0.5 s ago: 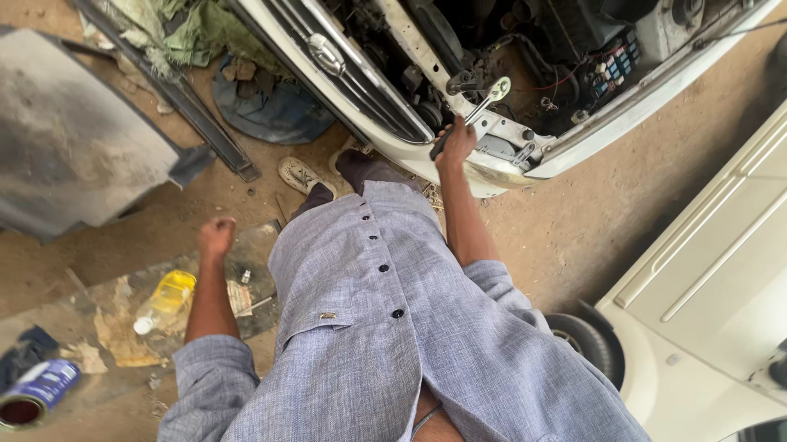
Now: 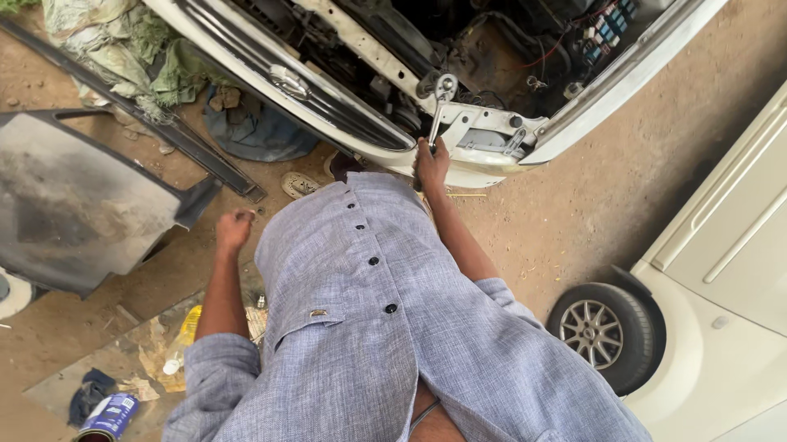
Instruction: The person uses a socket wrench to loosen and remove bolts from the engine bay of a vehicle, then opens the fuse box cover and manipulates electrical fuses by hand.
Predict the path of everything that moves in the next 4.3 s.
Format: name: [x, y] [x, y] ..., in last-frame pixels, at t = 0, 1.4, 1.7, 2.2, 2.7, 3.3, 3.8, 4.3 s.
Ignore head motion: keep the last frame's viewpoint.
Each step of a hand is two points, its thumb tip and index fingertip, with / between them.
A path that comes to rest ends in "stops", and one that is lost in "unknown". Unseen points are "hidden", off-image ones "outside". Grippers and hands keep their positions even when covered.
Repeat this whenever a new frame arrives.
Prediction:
ratchet socket wrench with extension bar: [438, 115] [434, 103] [403, 86] [398, 67] [409, 81] [360, 169] [318, 314] [272, 353]
left hand: [253, 209]/[253, 210] [392, 93]/[388, 85] [358, 61]/[358, 52] [348, 34]/[343, 34] [334, 33]/[325, 41] [337, 172]/[333, 167] [339, 254]/[332, 249] [300, 311]/[298, 304]
right hand: [423, 138]/[424, 145] [411, 163]/[416, 169] [389, 159]/[395, 166] [396, 144]/[400, 151] [414, 149]/[420, 156] [373, 177]/[356, 157] [362, 256]/[343, 243] [321, 248]/[309, 234]

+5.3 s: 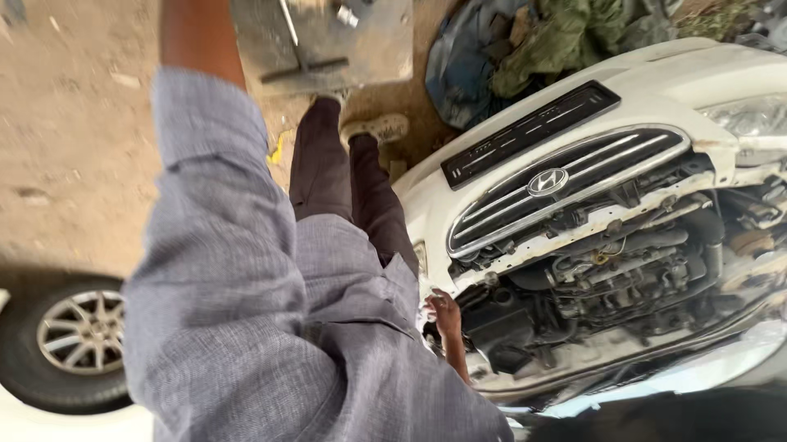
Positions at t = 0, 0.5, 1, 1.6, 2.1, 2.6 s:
ratchet socket wrench with extension bar: [376, 94] [336, 8] stops
T-handle socket wrench: [293, 34] [293, 34] [338, 83] [401, 151] [505, 263] [529, 327]
right hand: [436, 297]/[437, 290] [438, 295]/[437, 289] [435, 290]/[434, 283] [434, 273]/[439, 264] [475, 312]/[476, 302] [501, 331]/[502, 322]

